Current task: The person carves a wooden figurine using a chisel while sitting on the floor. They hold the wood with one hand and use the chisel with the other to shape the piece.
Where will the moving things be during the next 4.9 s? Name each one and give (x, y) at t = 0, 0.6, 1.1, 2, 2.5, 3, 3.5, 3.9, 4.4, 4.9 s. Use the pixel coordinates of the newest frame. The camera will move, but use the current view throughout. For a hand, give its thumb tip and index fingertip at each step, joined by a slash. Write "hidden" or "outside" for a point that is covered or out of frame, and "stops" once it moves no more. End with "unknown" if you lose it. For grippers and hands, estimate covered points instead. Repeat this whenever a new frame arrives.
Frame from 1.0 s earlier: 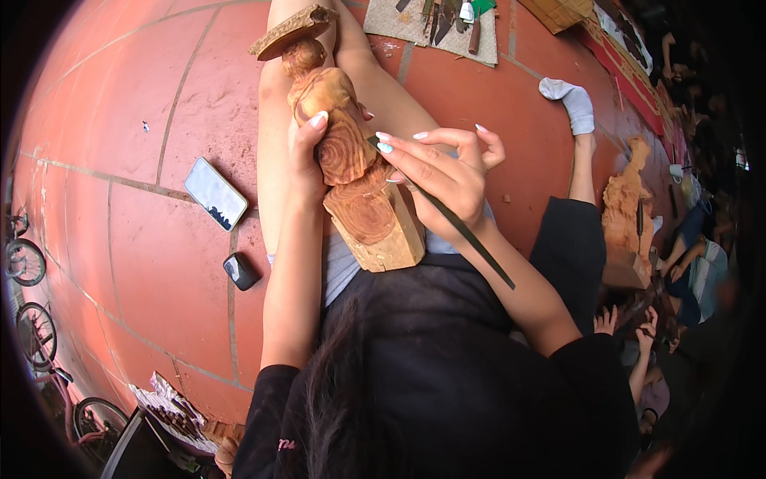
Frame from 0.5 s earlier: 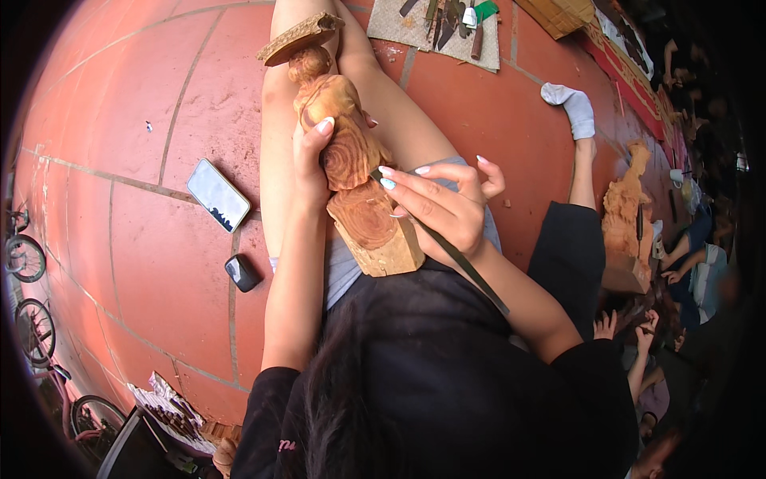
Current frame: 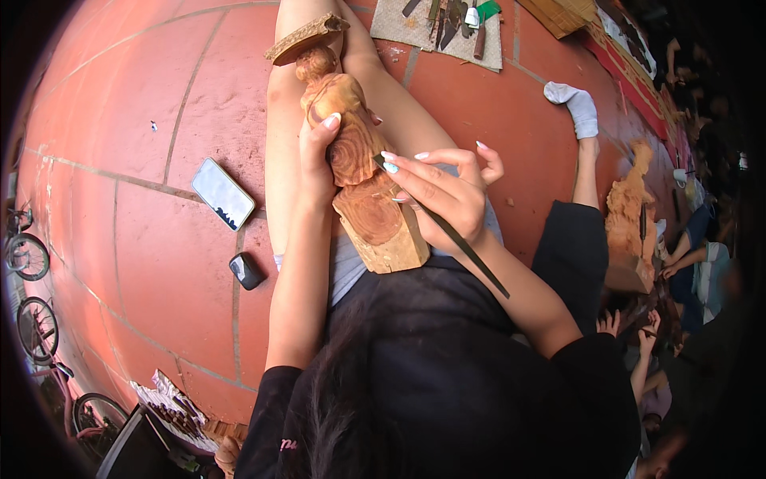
carved wooden figurine: (354, 153) (338, 150) (335, 151) (345, 147) (342, 144) (337, 145) (347, 137) (350, 142) (354, 139) (343, 125)
long dark flat chisel: (443, 225) (421, 169) (420, 180) (435, 184) (429, 177) (421, 185) (443, 197) (450, 197) (456, 209) (527, 146)
left hand: (336, 114)/(350, 86) (314, 116)/(326, 89) (312, 113)/(324, 84) (319, 106)/(330, 82) (320, 104)/(334, 82) (308, 110)/(330, 89) (325, 99)/(345, 79) (325, 107)/(344, 82) (324, 104)/(350, 84) (291, 70)/(331, 57)
right hand: (406, 190)/(398, 174) (373, 138)/(361, 123) (378, 146)/(368, 130) (393, 151)/(383, 135) (386, 148)/(375, 132) (381, 152)/(371, 136) (397, 164)/(391, 145) (401, 165)/(393, 146) (410, 180)/(406, 161) (463, 133)/(454, 111)

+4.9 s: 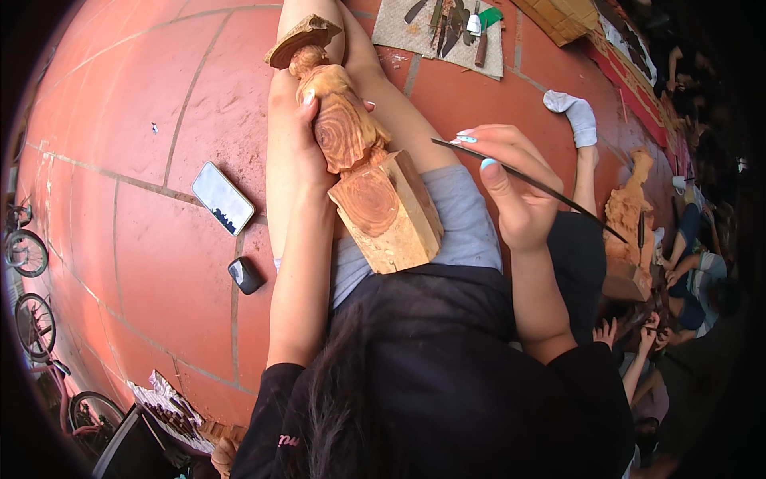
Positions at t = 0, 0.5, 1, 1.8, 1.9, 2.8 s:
carved wooden figurine: (354, 146) (378, 154) (374, 158) (382, 163) (380, 163) (374, 159)
long dark flat chisel: (533, 182) (495, 226) (470, 252) (480, 252) (465, 250) (474, 234)
left hand: (304, 90)/(343, 76) (362, 112)/(364, 92) (375, 124)/(364, 98) (381, 128)/(370, 103) (380, 126)/(370, 103) (370, 124)/(360, 101)
right hand: (473, 167)/(466, 145) (435, 209)/(433, 189) (430, 223)/(426, 209) (439, 226)/(434, 212) (432, 223)/(427, 210) (429, 215)/(424, 203)

